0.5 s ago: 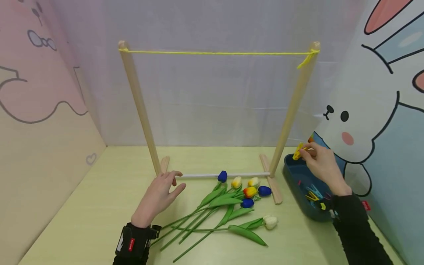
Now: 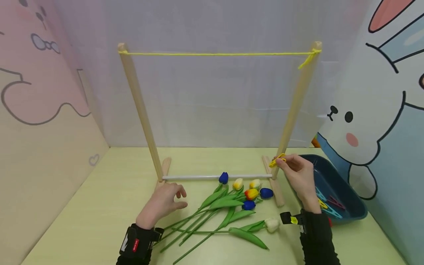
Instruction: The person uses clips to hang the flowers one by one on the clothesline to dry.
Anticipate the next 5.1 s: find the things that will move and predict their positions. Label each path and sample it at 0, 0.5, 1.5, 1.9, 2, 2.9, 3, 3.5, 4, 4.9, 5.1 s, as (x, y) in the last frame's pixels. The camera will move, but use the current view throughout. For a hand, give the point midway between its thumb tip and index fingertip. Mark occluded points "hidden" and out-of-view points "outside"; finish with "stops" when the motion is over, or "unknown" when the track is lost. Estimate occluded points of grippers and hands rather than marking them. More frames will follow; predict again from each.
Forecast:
orange-yellow tulip: (209, 208) (209, 208) (207, 207) (205, 204) (205, 203) (196, 177) (196, 173) (190, 162) (170, 148) (168, 160) (165, 157)
yellow clip: (277, 160) (289, 168) (284, 165) (285, 164) (286, 164) (288, 162) (288, 162) (289, 164) (288, 164) (285, 160) (281, 151)
left hand: (185, 202) (192, 218) (186, 216) (183, 211) (183, 208) (180, 186) (179, 184) (173, 174) (161, 163) (136, 159) (136, 152)
right hand: (277, 161) (286, 160) (282, 155) (283, 155) (283, 155) (286, 151) (286, 151) (287, 154) (285, 154) (283, 149) (279, 141)

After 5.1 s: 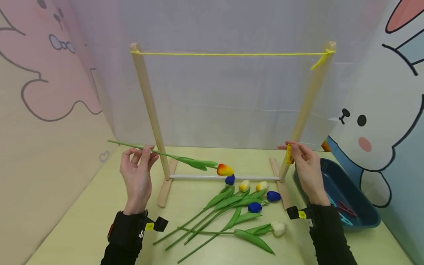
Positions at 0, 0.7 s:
orange-yellow tulip: (172, 156) (169, 135)
yellow clip: (290, 154) (261, 116)
left hand: (144, 151) (157, 119)
right hand: (288, 144) (263, 113)

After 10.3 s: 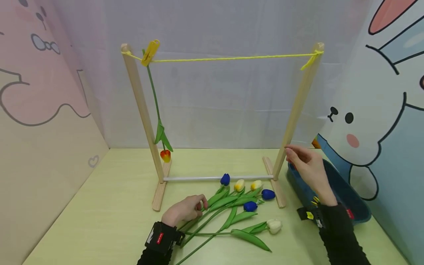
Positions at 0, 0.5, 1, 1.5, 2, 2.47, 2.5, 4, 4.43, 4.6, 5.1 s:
blue tulip: (199, 213) (199, 213) (199, 213) (199, 211) (197, 210) (190, 205) (190, 205) (185, 178) (186, 171) (184, 169) (179, 164)
red clip: (294, 163) (275, 164) (283, 163) (285, 162) (284, 164) stops
left hand: (203, 212) (201, 212) (201, 212) (200, 211) (195, 207) (192, 204) (191, 204) (187, 177) (189, 172) (189, 170) (186, 166)
right hand: (286, 150) (272, 156) (282, 153) (284, 154) (281, 157) stops

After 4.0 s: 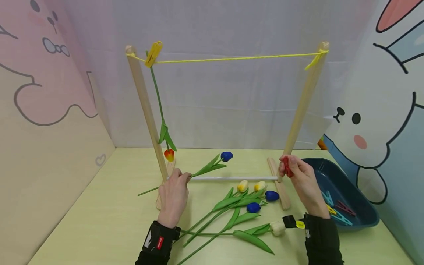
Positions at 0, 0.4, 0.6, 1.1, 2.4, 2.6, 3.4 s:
blue tulip: (187, 177) (188, 171) (187, 169) (182, 164) (174, 156) (173, 152) hidden
red clip: (287, 166) (287, 166) (287, 166) (286, 167) (281, 164) (280, 160) hidden
left hand: (190, 177) (192, 171) (192, 170) (189, 166) (180, 159) (182, 158) unknown

